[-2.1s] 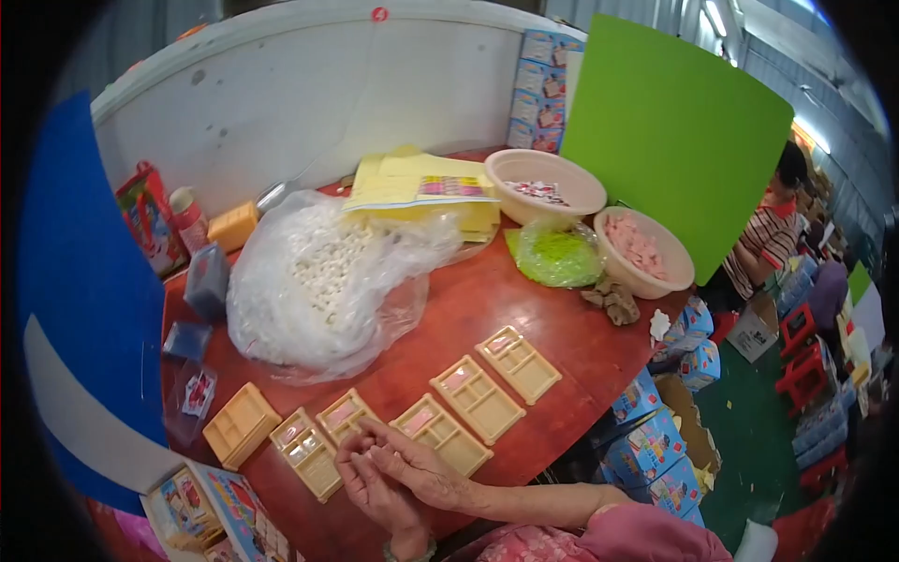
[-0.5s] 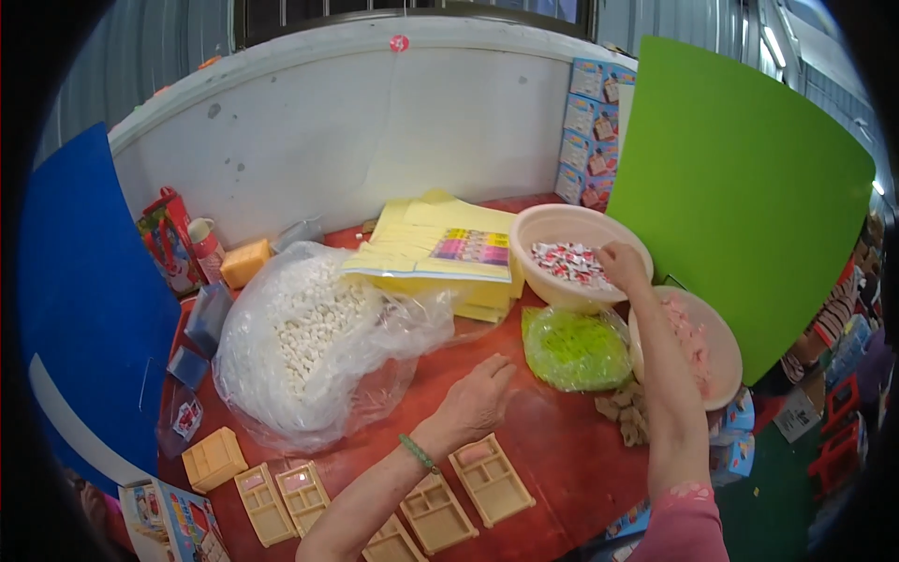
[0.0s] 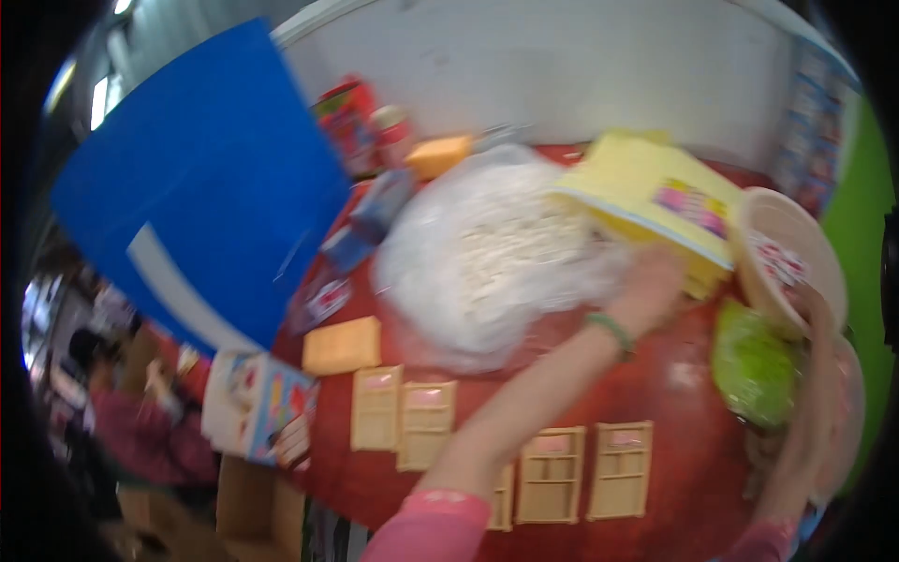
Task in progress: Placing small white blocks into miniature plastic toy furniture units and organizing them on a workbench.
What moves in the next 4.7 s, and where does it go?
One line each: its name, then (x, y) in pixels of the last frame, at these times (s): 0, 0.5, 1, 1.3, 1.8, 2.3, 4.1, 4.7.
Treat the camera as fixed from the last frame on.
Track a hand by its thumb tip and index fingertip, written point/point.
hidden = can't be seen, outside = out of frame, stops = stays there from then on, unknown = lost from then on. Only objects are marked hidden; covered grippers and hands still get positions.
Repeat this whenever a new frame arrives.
clear plastic container: (320, 302) (320, 302) (331, 299) (311, 305) (359, 308) (462, 440) (459, 495) (470, 502)
strawberry-print sachet: hidden hidden hidden hidden hidden (465, 447) (607, 434) (626, 432)
left hand: (685, 301)/(679, 264) (479, 225)/(475, 207) (344, 309)/(341, 305) (332, 302)/(331, 299) (397, 326)/(396, 320) (443, 501)/(430, 473) (418, 497)/(423, 457) (425, 501)/(432, 461)
right hand: (781, 305)/(784, 303) (392, 190)/(480, 185) (793, 284)/(799, 276) (812, 241)/(812, 238) (579, 373)/(577, 346) (504, 457)/(529, 409) (620, 441)/(619, 433) (637, 430)/(632, 422)

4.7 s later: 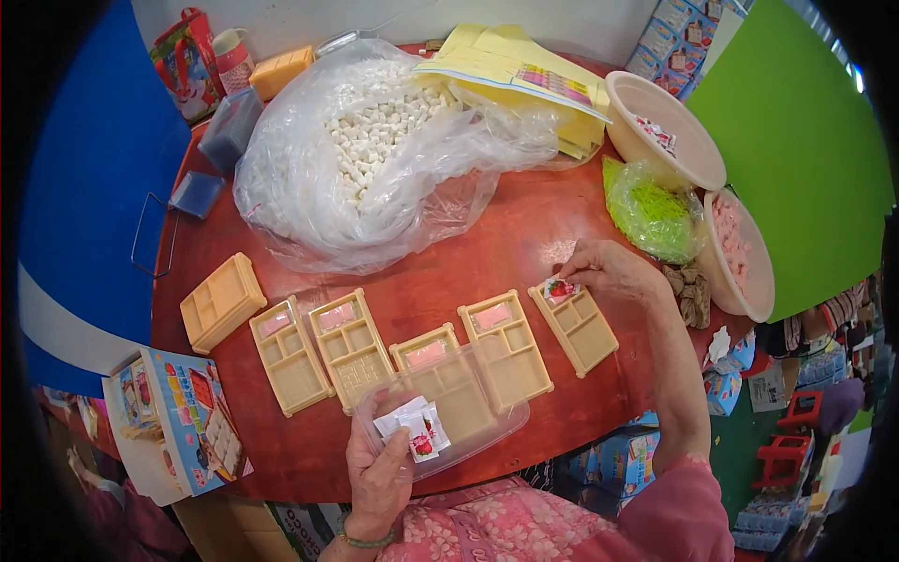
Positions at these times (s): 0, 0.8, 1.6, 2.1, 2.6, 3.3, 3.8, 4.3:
clear plastic container: (442, 412) (441, 412) (450, 418) (453, 414) (456, 417) (458, 435) (468, 455) (470, 451)
strawberry-print sachet: hidden hidden hidden hidden hidden (426, 457) (462, 383) (493, 316)
left hand: (401, 432)/(379, 386) (404, 432)/(386, 387) (413, 435)/(400, 390) (416, 432)/(402, 387) (415, 433)/(403, 387) (420, 465)/(413, 396) (428, 471)/(430, 411) (429, 466)/(429, 410)
right hand: (568, 285)/(559, 280) (566, 298)/(561, 289) (557, 298)/(559, 289) (556, 298)/(556, 293) (565, 297)/(563, 290) (468, 469)/(432, 449) (497, 469)/(471, 456) (519, 325)/(505, 316)

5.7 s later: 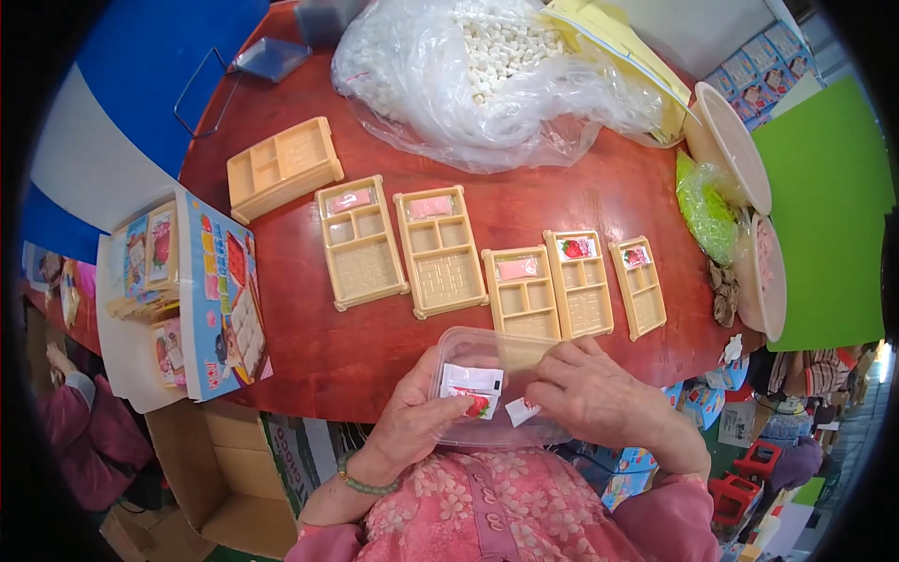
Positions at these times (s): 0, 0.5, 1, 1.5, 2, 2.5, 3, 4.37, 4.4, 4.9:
clear plastic container: (506, 389) (466, 403) (462, 398) (461, 396) (452, 394) (459, 385) (455, 395) (454, 384) (454, 383) (454, 394)
strawberry-print sachet: (523, 409) (525, 360) (517, 263) (513, 267) (520, 264) stops
strawberry-print sachet: (473, 403) (432, 416) (436, 413) (437, 415) (428, 409) (421, 401) (445, 256) (442, 222) stops
strawberry-print sachet: (472, 379) (429, 391) (432, 389) (433, 390) (434, 385) (417, 377) (429, 382) (426, 393) (426, 392) (376, 225)
left hand: (473, 400)/(480, 341) (428, 409)/(430, 350) (430, 405)/(436, 349) (430, 405)/(438, 345) (399, 374)/(435, 342) (392, 373)/(430, 337) (395, 375)/(430, 336) (391, 368)/(430, 342) stops
right hand: (548, 412)/(540, 396) (534, 381)/(521, 364) (547, 294)/(528, 267) (541, 313)/(512, 271) (548, 320)/(534, 296) (434, 416)/(435, 396) (454, 271)/(452, 257) (431, 405)/(422, 376) (431, 406)/(423, 376) (392, 236)/(386, 220)

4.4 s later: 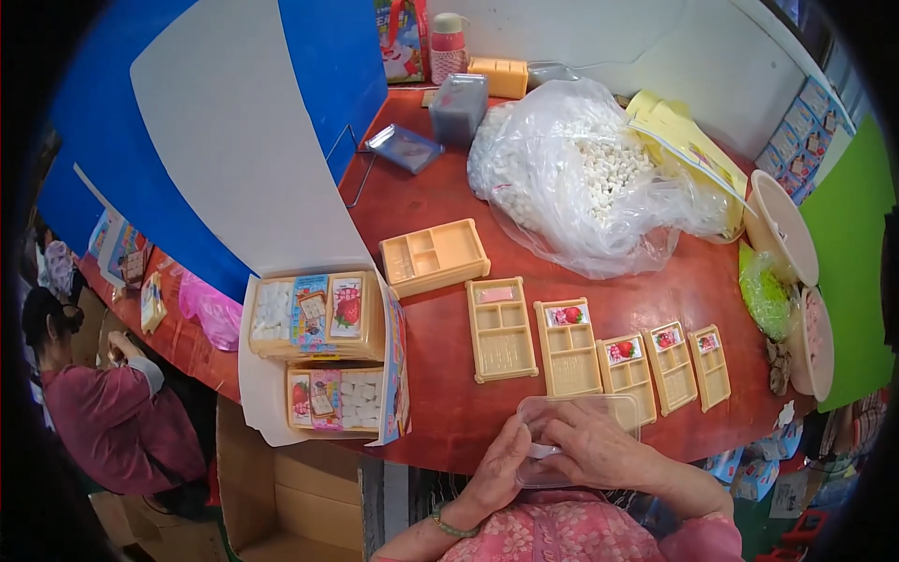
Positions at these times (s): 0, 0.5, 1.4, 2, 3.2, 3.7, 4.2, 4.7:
clear plastic container: (579, 437) (579, 446) (564, 453) (507, 261) (400, 203) (386, 209) stops
beige compartment toy tray: (569, 348) (569, 348) (569, 348) (569, 348) (569, 348) (569, 348) (569, 348) (579, 380)
beige compartment toy tray: (501, 329) (501, 329) (501, 329) (501, 329) (497, 326) (499, 322) (503, 343) (519, 367)
strawberry-print sachet: (544, 450) (518, 313) (489, 297) (516, 320) stops
left hand: (519, 427)/(545, 410) (521, 428)/(547, 407) (504, 438)/(530, 407) (437, 290)/(460, 280) (539, 367)/(508, 320) (521, 367)/(497, 315) (527, 382)/(505, 332) (538, 410)/(522, 351)
right hand: (544, 461)/(541, 437) (530, 323)/(527, 310) (514, 336)/(490, 302) (574, 270)/(558, 230) (431, 204)/(433, 201) (537, 293)/(542, 279) (657, 364)/(682, 333) (658, 372)/(682, 344)

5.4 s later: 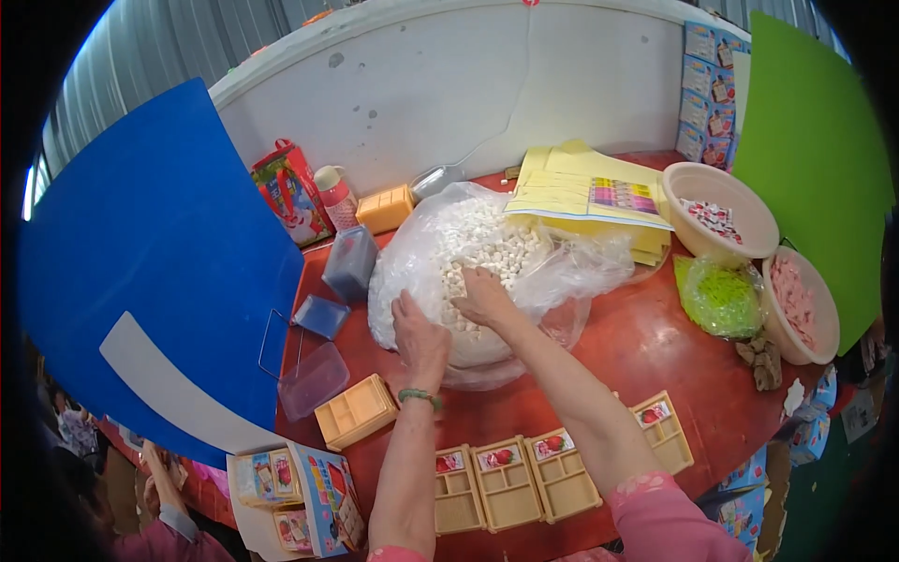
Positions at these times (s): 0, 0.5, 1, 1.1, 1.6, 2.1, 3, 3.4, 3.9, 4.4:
handful of small white blocks: hidden hidden (471, 275) (474, 283) (568, 335) (680, 421) (674, 443) (678, 444) stops
left hand: (432, 328)/(402, 292) (405, 327)/(391, 304) (409, 328)/(385, 303) (411, 324)/(381, 294) (548, 382)/(520, 344) (661, 491)/(647, 429) (658, 482)/(645, 434) (659, 480)/(655, 431) stops
right hand: (454, 300)/(466, 276) (438, 321)/(453, 304) (452, 282)/(464, 274) (457, 288)/(468, 279) (538, 320)/(540, 321) (669, 404)/(673, 400) (666, 425)/(671, 418) (674, 427)/(676, 421) (676, 434)/(675, 428) (690, 432)/(684, 425)

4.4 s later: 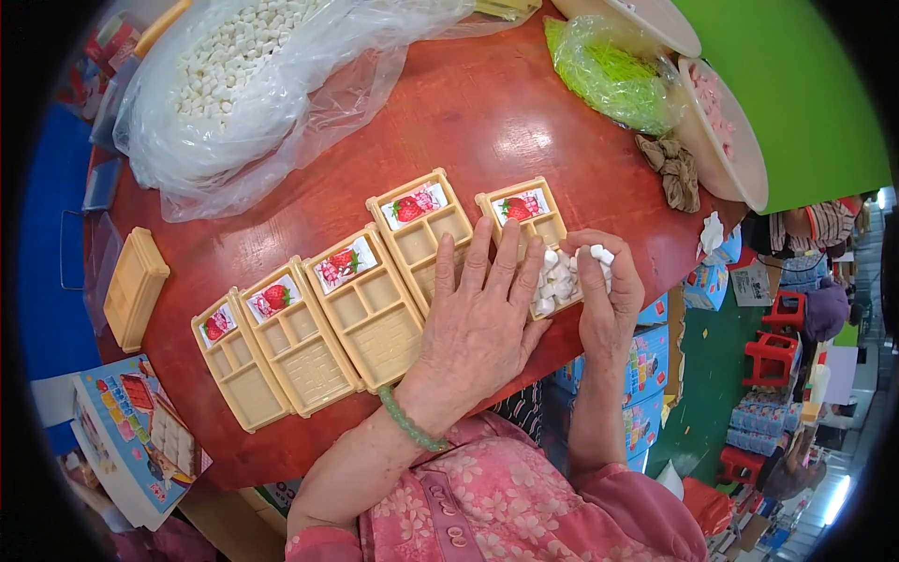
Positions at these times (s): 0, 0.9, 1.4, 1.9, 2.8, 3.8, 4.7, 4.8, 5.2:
handful of small white blocks: (569, 275) (610, 252) (605, 252) (573, 237) (438, 267) stops
handful of small white blocks: hidden hidden hidden hidden hidden (238, 84) (452, 198) (450, 204) (462, 208)
left hand: (543, 320)/(534, 243) (548, 346)/(563, 268) (548, 348)/(557, 268) (552, 355)/(559, 287) (446, 390)/(443, 348) (433, 405)/(435, 369) (457, 368)/(443, 301) stops
right hand: (585, 252)/(576, 239) (598, 244)/(594, 229) (601, 244)/(597, 229) (572, 231)/(566, 213) (448, 280)/(436, 250) (223, 90)/(240, 77) (416, 195)/(412, 190) (414, 204)/(412, 194) (433, 195)/(422, 199)

